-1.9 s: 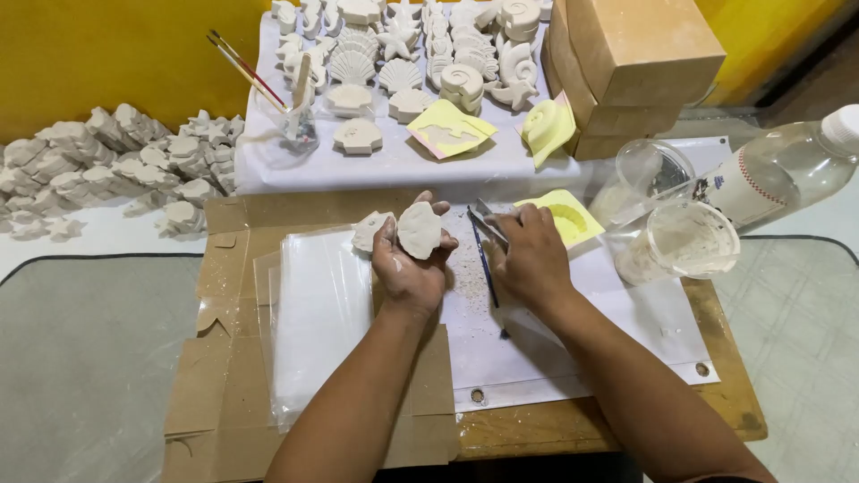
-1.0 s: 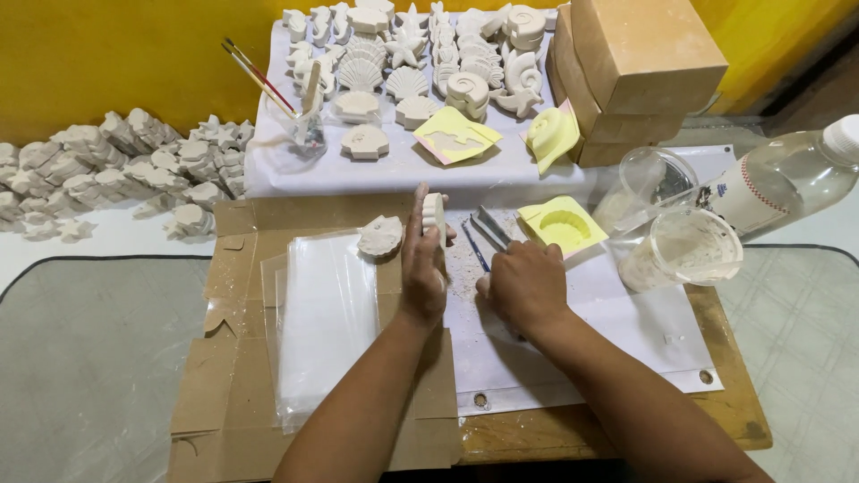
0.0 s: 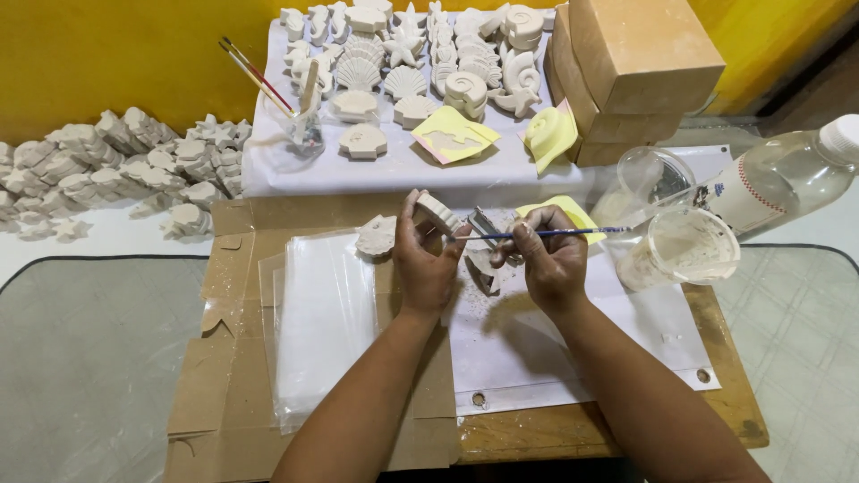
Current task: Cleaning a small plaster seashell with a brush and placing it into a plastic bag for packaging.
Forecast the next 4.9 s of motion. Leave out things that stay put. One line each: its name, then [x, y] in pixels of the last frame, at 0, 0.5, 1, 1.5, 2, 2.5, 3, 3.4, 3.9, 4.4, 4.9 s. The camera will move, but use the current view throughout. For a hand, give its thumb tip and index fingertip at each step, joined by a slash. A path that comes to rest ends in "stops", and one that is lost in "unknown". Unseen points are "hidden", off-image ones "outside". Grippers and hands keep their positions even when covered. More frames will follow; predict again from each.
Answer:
white plaster seashell: [438, 213] [437, 212] [445, 215] [448, 218] [451, 219] [454, 222] [457, 224] stops
blue-handled paintbrush: [540, 233] [540, 252] [554, 243] [557, 243] [557, 244] [552, 249] [552, 258] stops
left hand: [471, 232]/[414, 193] [468, 232]/[417, 192] [472, 235]/[424, 192] [475, 236]/[434, 194] [471, 237]/[436, 197] [472, 237]/[446, 198] [470, 242]/[452, 203] [469, 238]/[460, 206] stops
right hand: [518, 226]/[519, 231] [500, 237]/[490, 237] [524, 225]/[507, 227] [527, 222]/[511, 224] [524, 225]/[510, 226] [518, 229]/[506, 233] [518, 238]/[506, 240] [523, 232]/[509, 233] [521, 237]/[508, 240] stops

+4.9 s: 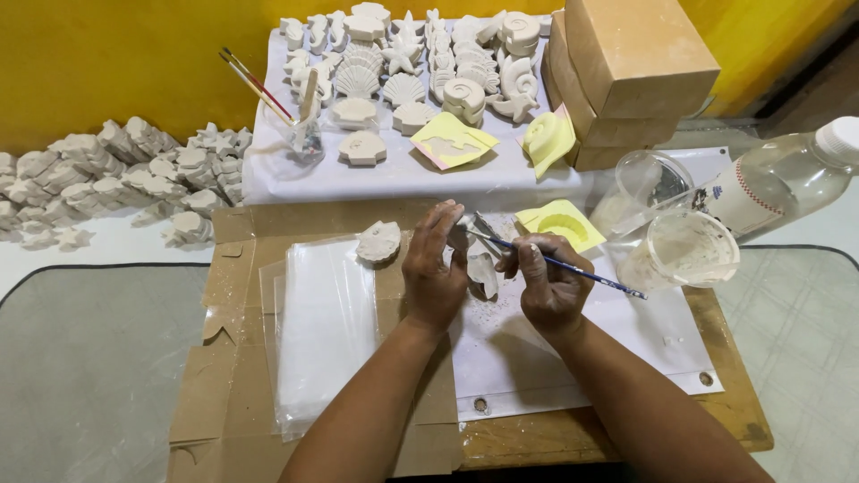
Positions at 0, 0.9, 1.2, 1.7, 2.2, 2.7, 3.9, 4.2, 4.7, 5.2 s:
white plaster seashell: [456, 235] [451, 222] [439, 241] [444, 259] [446, 259] [448, 260] [433, 252] stops
blue-handled paintbrush: [553, 262] [568, 232] [561, 227] [551, 257] [552, 260] [555, 262] [546, 261] [544, 266] stops
left hand: [460, 242]/[460, 211] [463, 245]/[444, 196] [405, 215]/[449, 207] [438, 235]/[461, 241] [440, 238]/[462, 249] [441, 241]/[464, 249] [416, 222]/[442, 236] [415, 225]/[441, 242] stops
right hand: [524, 242]/[511, 245] [541, 214]/[534, 219] [530, 218]/[517, 225] [508, 256]/[492, 262] [509, 258]/[493, 263] [513, 259]/[494, 262] [505, 257]/[489, 261] [499, 262]/[486, 266] stops

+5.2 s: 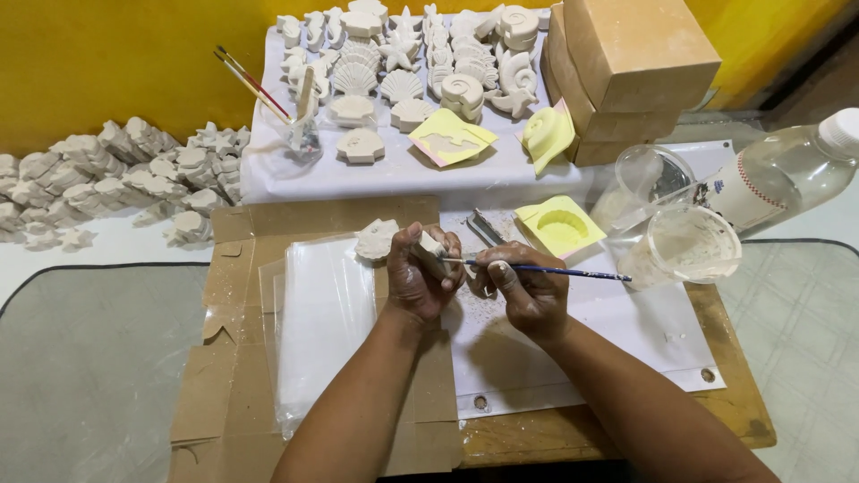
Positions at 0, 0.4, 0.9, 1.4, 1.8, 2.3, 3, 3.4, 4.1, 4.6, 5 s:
white plaster seashell: [429, 254] [430, 255] [430, 256] [429, 254] [430, 254] [429, 253] [430, 252] [433, 249] [438, 234] stops
left hand: [415, 225]/[441, 246] [418, 225]/[443, 246] [417, 225]/[444, 246] [415, 223]/[441, 247] [417, 223]/[442, 247] [414, 223]/[439, 247] [416, 219]/[442, 243] [412, 210]/[442, 241] [428, 217]/[442, 218] [436, 221]/[449, 213] [436, 221]/[449, 215]
right hand: [493, 261]/[479, 264] [494, 259]/[479, 261] [502, 253]/[484, 257] [496, 254]/[481, 261] [501, 255]/[483, 260] [491, 260]/[479, 265] [497, 262]/[483, 264] [489, 265]/[482, 275] [497, 250]/[490, 254] [506, 250]/[495, 253] [494, 254]/[486, 260]

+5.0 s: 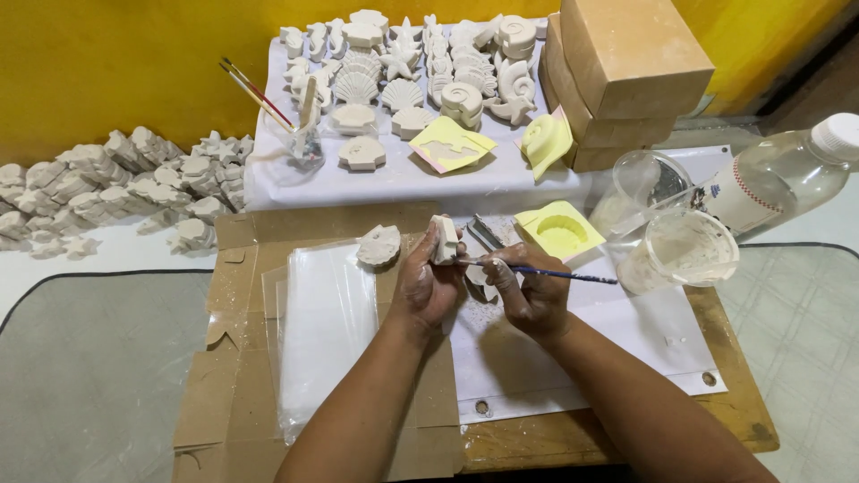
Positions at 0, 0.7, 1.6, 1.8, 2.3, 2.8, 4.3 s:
blue-handled paintbrush: [534, 271] [543, 282] [535, 263] [537, 261] [536, 267] [549, 271] [528, 296]
right hand: [492, 258]/[484, 264] [497, 257]/[490, 263] [493, 253]/[481, 256] [494, 252]/[481, 254] [491, 256]/[481, 263] [510, 248]/[495, 251] [481, 272]/[474, 275]

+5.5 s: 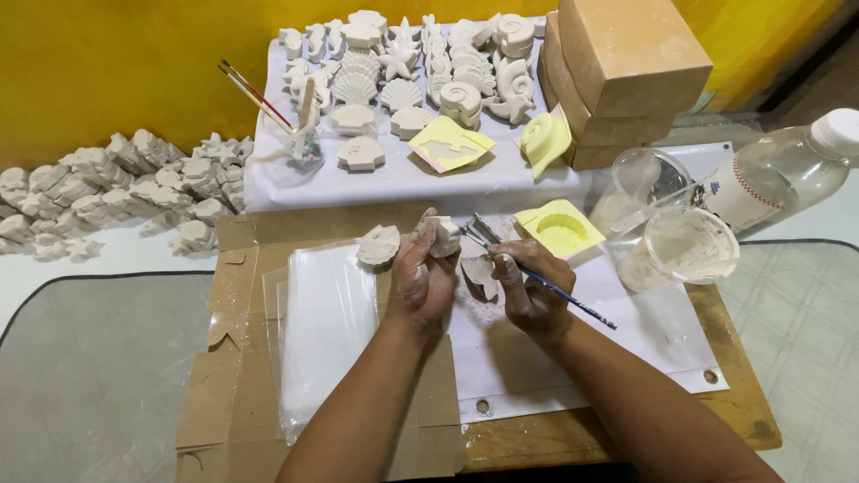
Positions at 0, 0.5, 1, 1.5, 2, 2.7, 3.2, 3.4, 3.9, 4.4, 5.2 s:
blue-handled paintbrush: [540, 279] [536, 298] [540, 287] [531, 300] [542, 279] [539, 281] [533, 288] [542, 290] [535, 293] [531, 298] [541, 293]
right hand: [504, 256]/[492, 259] [487, 268]/[483, 272] [500, 262]/[492, 264] [487, 274]/[478, 275] [508, 251]/[497, 253] [502, 253]/[494, 258] [498, 259]/[488, 262] [500, 259]/[491, 264] [497, 261]/[489, 264] [490, 266]/[484, 270] [499, 263]/[491, 268]

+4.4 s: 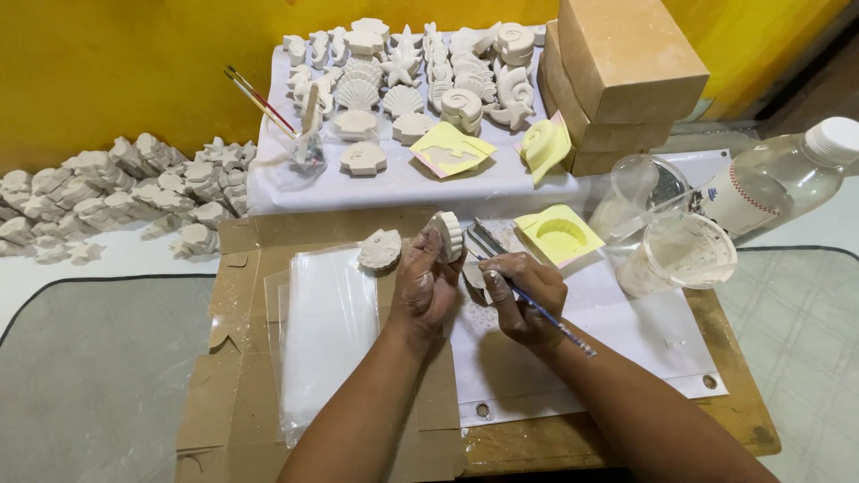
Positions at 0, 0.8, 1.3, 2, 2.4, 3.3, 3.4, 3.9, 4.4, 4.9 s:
blue-handled paintbrush: [530, 302] [541, 297] [529, 293] [532, 297] [525, 298] [529, 301] [523, 304] [524, 295] [532, 272] [519, 285]
right hand: [490, 269]/[484, 274] [499, 267]/[491, 271] [489, 264]/[481, 269] [495, 264]/[487, 268] [487, 267]/[480, 270] [488, 270]/[480, 275] [479, 277]/[472, 282] [485, 271]/[478, 279] [507, 239]/[497, 244] [472, 268]/[464, 279]

